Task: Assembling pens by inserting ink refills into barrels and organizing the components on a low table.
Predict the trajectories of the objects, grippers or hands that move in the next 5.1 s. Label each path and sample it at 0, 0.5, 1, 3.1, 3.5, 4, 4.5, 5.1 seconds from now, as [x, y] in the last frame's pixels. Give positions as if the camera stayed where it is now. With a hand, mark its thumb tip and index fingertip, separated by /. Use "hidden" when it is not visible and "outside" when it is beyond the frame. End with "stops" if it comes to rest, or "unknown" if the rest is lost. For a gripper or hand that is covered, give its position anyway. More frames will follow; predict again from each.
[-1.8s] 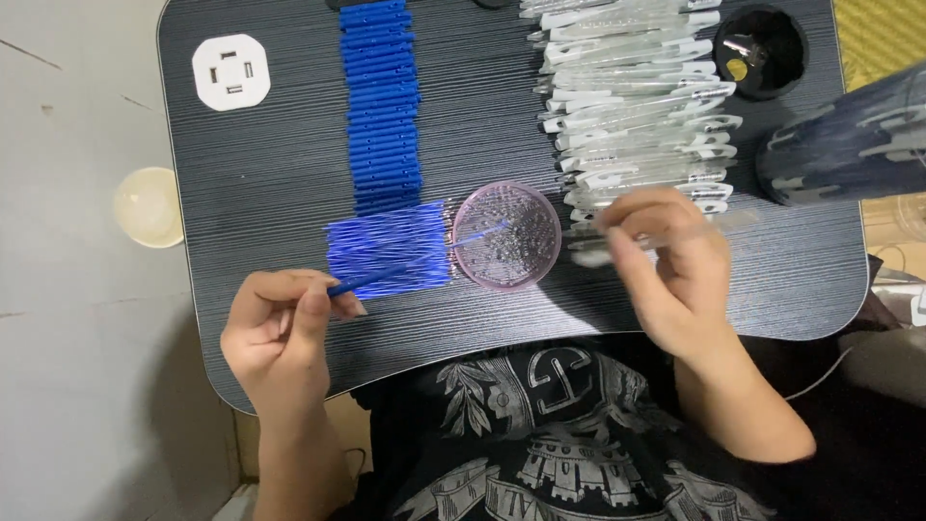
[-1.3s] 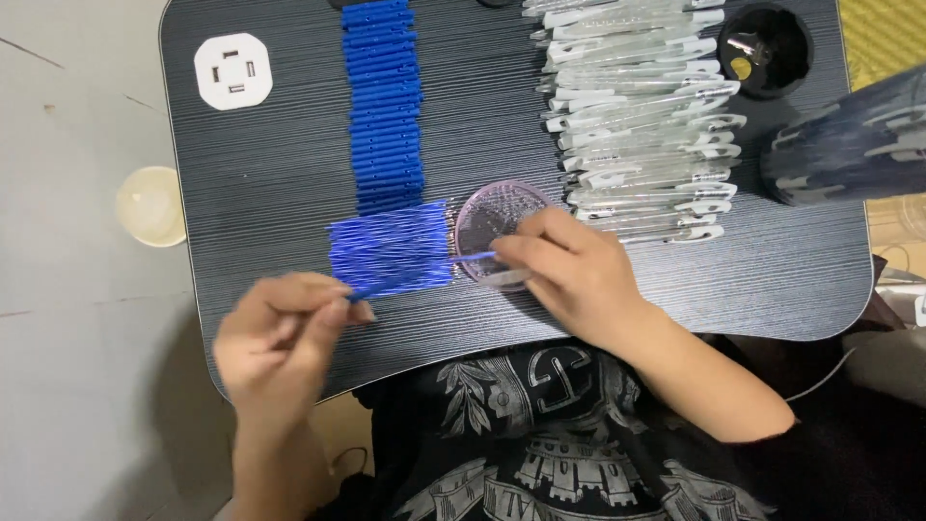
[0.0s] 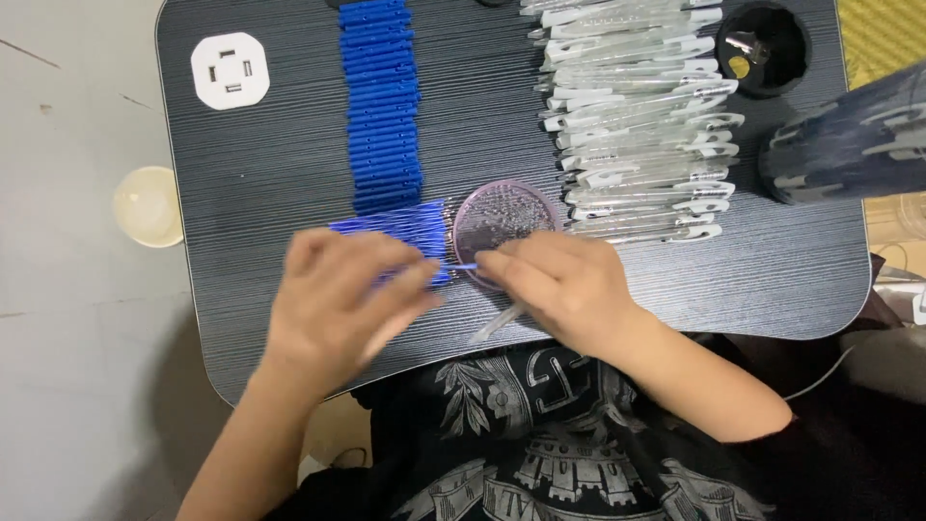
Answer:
clear pen barrel with white clip: [514, 313] [564, 268] [645, 262] [652, 253] stops
blue pen plunger: hidden hidden hidden hidden hidden [398, 288] [376, 91] [377, 84]
thin blue ink refill: hidden hidden hidden hidden hidden [568, 279] [588, 256] [591, 254]
left hand: [428, 287]/[436, 269] [325, 222]/[337, 224] [342, 256]/[353, 226] [433, 331]/[437, 327] [512, 366]/[508, 349] [381, 288]/[385, 283] [342, 100]/[340, 93] [347, 92]/[341, 75]
right hand: [493, 269]/[482, 259] [560, 283]/[568, 264] [621, 269]/[626, 254] [706, 370]/[693, 328] [530, 376]/[502, 349] [601, 284]/[578, 260] [622, 272]/[601, 242] [623, 268]/[603, 241]

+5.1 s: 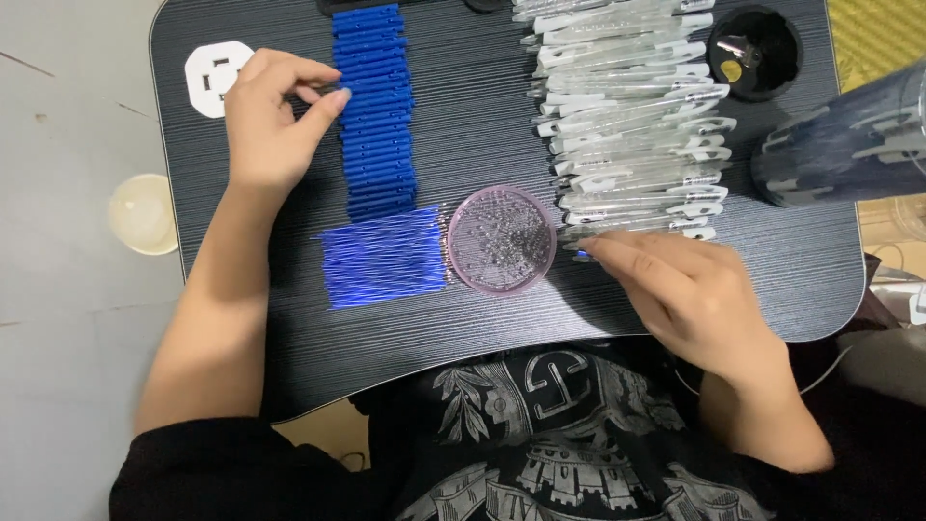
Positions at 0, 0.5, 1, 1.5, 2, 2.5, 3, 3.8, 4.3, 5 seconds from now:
clear pen barrel with white clip: hidden hidden hidden hidden [631, 266] [676, 246] [651, 166] hidden hidden hidden
thin blue ink refill: [583, 255] [592, 242] [555, 261] [476, 302] [357, 281] [367, 259] [370, 253] hidden hidden hidden
left hand: [339, 95]/[333, 78] [279, 135]/[301, 106] [389, 210]/[383, 192] [473, 314]/[467, 294] [330, 285]/[313, 281] [324, 268]/[312, 261] [328, 267]/[320, 251] [322, 252]/[320, 246] [319, 253]/[319, 252] [459, 349]/[451, 312]
right hand: [616, 269]/[595, 242] [619, 257]/[599, 229] [590, 282]/[565, 245] [536, 329]/[488, 283] [626, 282]/[616, 256] [576, 266]/[543, 232] [641, 164]/[627, 139] unknown

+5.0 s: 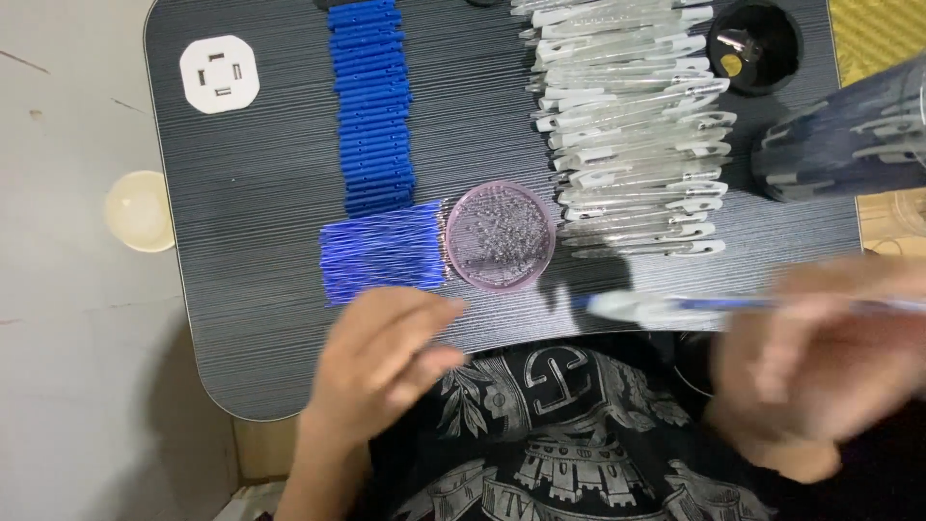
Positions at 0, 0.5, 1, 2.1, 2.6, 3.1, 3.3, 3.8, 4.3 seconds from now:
clear pen barrel with white clip: [716, 305] [589, 322] [704, 248] [701, 243] [698, 242] [640, 261] [609, 270] [635, 237] [660, 251]
blue pen plunger: [596, 304] [531, 344] [382, 297] [370, 73] [369, 60] hidden hidden hidden hidden
thin blue ink refill: [731, 304] [599, 318] [592, 257] [609, 250] [607, 250] [544, 267] [516, 282] [359, 256] [372, 252]
left hand: [460, 346]/[452, 309] [524, 362]/[503, 354] [340, 320]/[326, 305] [343, 83]/[335, 75] [337, 71]/[331, 63] [449, 235]/[456, 208] [448, 299]/[460, 280] [307, 273]/[304, 258] [323, 270]/[315, 248]
right hand: [883, 322]/[817, 330] [686, 235]/[689, 312] [821, 189]/[802, 272] [803, 185]/[789, 269] [802, 185]/[788, 268] [761, 202]/[744, 282] [728, 214]/[714, 292] [761, 215]/[722, 290] [681, 268]/[683, 242]

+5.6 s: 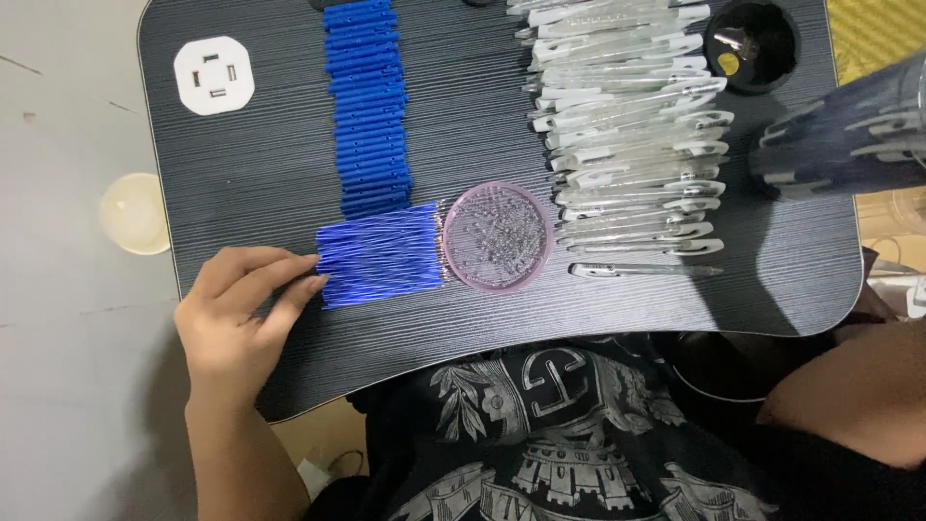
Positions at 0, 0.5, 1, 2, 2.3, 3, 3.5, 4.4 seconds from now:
clear pen barrel with white clip: hidden hidden [830, 359] [494, 348] hidden hidden hidden hidden
blue pen plunger: hidden hidden hidden hidden [348, 227] [373, 97] [371, 55] hidden
left hand: [321, 278]/[305, 258] [315, 283]/[299, 260] [344, 294]/[326, 263] [469, 349]/[472, 352] [316, 237]/[310, 232] [341, 107]/[338, 103] [337, 63]/[335, 61] [315, 42]/[317, 28]

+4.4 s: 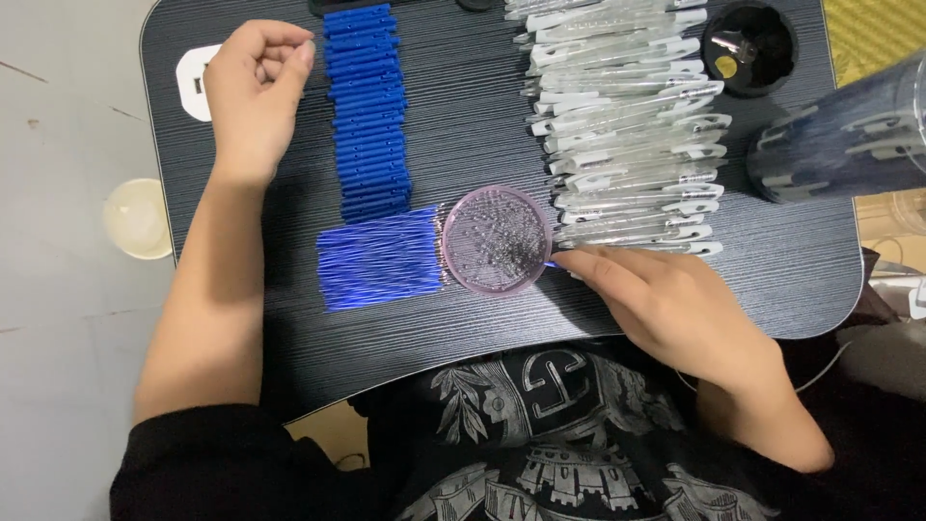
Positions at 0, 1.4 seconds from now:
thin blue ink refill: [551, 263] [324, 272]
left hand: [308, 51]/[310, 38] [294, 286]/[287, 276]
right hand: [608, 298]/[565, 249] [565, 277]/[519, 246]

